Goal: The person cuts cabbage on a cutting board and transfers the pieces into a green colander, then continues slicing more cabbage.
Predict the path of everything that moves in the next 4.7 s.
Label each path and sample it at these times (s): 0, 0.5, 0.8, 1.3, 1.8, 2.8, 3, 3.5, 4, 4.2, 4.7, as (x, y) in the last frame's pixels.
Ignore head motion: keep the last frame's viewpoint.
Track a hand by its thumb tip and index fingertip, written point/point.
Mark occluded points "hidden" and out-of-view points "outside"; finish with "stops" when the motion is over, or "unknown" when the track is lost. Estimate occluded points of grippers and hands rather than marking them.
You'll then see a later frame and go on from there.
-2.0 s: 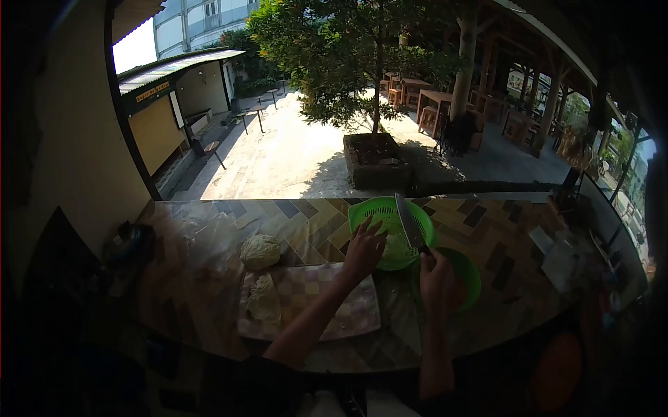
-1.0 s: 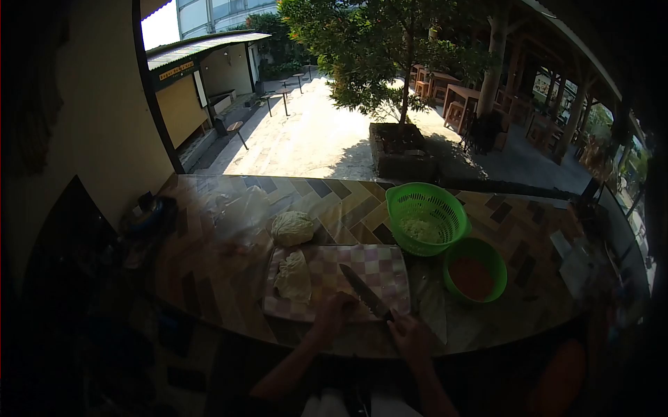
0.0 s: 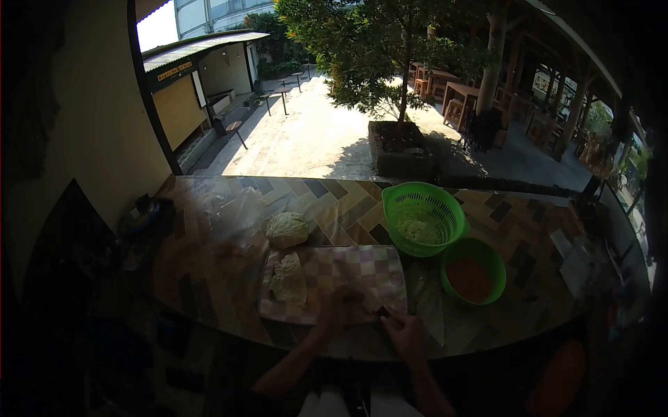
kitchen knife with black handle: (365, 295) (438, 210) (441, 212) (439, 207) (395, 244) (369, 282) (375, 281) (374, 283) (356, 290) (355, 294) (356, 301)
cut piece of cabbage: (288, 279) (288, 279) (288, 279) (288, 279) (288, 279) (307, 256) (320, 250) (332, 285) stops
left hand: (358, 299)/(361, 294) (420, 215)/(422, 208) (428, 209)/(432, 202) (419, 217)/(421, 208) (344, 239)/(344, 231) (310, 264)/(305, 242) (325, 264)/(326, 243) (336, 312)/(342, 299) (353, 305)/(339, 277) stops
right hand: (384, 319)/(389, 305) (452, 246)/(459, 232) (453, 241)/(460, 229) (449, 244)/(458, 235) (404, 285)/(412, 274) (381, 316)/(388, 305) (386, 315)/(393, 305) (382, 318)/(391, 309) (369, 327)/(375, 312) (368, 337)/(375, 321) (368, 343)/(376, 327)

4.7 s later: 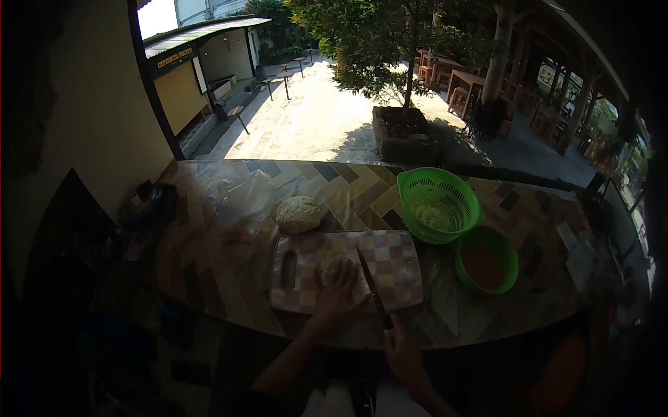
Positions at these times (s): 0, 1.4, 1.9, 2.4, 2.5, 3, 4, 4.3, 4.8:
kitchen knife with black handle: (373, 289) (370, 288) (368, 289) (357, 268) (361, 273) (374, 284) (394, 278) (399, 275) (392, 283)
left hand: (368, 294)/(354, 263) (369, 296)/(351, 263) (368, 295)/(350, 263) (368, 295)/(350, 263) (368, 295)/(350, 263) (367, 296)/(350, 265) (366, 270)/(367, 265) (382, 259)/(379, 255) (375, 273)/(372, 267)
right hand: (385, 333)/(393, 316) (385, 328)/(392, 314) (381, 324)/(388, 310) (372, 303)/(378, 290) (376, 310)/(382, 299) (384, 317)/(391, 310) (400, 321)/(406, 309) (403, 318)/(408, 307) (398, 324)/(405, 310)

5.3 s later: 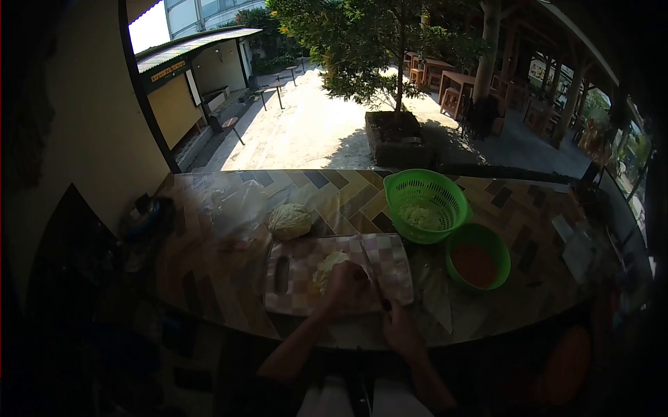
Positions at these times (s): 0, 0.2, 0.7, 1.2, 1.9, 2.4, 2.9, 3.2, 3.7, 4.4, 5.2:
kitchen knife with black handle: (374, 273) (376, 274) (374, 283) (370, 274) (373, 274) (379, 277) (383, 279) (391, 281) (380, 270) (392, 274) (381, 270)
right hand: (384, 312)/(389, 304) (387, 313)/(391, 304) (383, 319)/(391, 307) (381, 317)/(387, 307) (381, 311)/(388, 307) (387, 315)/(395, 306) (391, 316)/(398, 313) (396, 317)/(403, 311) (389, 307)/(394, 300) (397, 311)/(402, 304) (385, 305)/(391, 299)

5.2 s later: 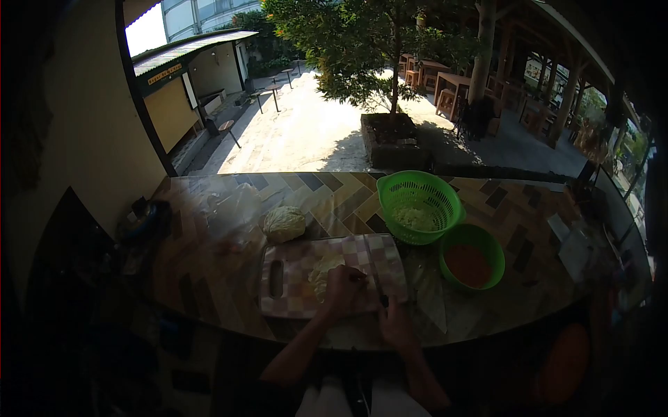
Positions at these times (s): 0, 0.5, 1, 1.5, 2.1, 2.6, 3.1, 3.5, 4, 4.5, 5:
right hand: (379, 306)/(385, 300) (377, 313)/(382, 308) (372, 312)/(375, 301) (373, 309)/(379, 306) (370, 311)/(374, 296) (367, 311)/(376, 305) (368, 308)/(373, 296) (377, 304)/(384, 299) (367, 315)/(373, 307) stops

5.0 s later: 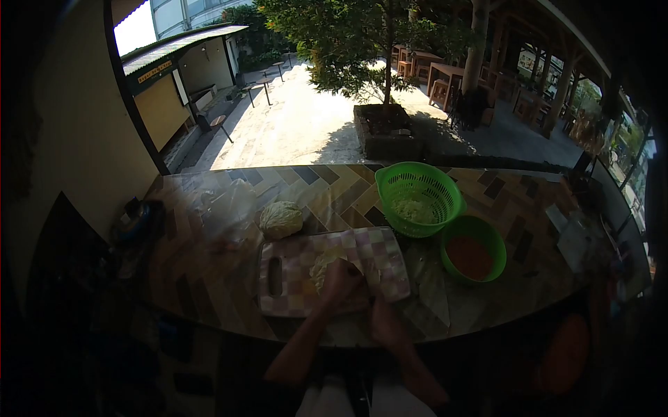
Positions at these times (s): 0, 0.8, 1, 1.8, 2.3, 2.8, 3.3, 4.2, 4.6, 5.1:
kitchen knife with black handle: (364, 268) (362, 264) (365, 263) (372, 262) (371, 266) (370, 258) (368, 256) (366, 258) (368, 255) (371, 255)
left hand: (360, 277)/(357, 273) (360, 278)/(357, 274) (360, 277)/(358, 273) (365, 268)/(364, 262) (368, 269)/(365, 264) (364, 267)/(362, 263) (364, 268)/(363, 263) (364, 267)/(364, 262) (364, 265)/(363, 261) (366, 262)/(362, 260)
right hand: (370, 311)/(376, 294) (368, 306)/(373, 294) (371, 299)/(376, 290) (378, 292)/(384, 289) (377, 296)/(384, 294) (378, 287)/(384, 283) (378, 287)/(383, 279) (374, 292)/(382, 290) (379, 284)/(385, 282) (382, 282)/(387, 277)

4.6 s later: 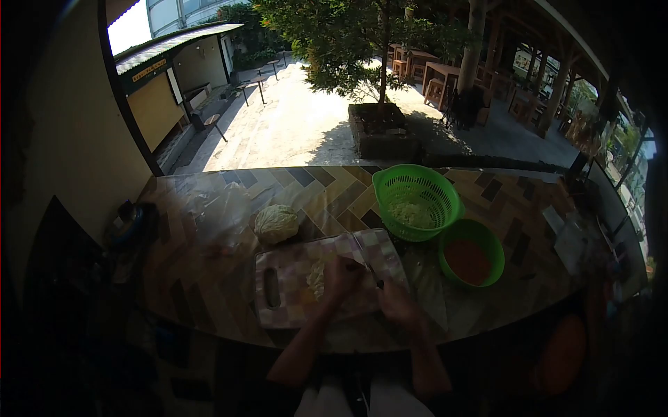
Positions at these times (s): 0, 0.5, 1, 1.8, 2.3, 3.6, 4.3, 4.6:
right hand: (377, 290)/(383, 288) (381, 288)/(385, 283) (376, 297)/(381, 292) (376, 293)/(381, 291) (375, 295)/(381, 287) (379, 295)/(383, 289) (370, 303)/(376, 292) (378, 298)/(382, 288)

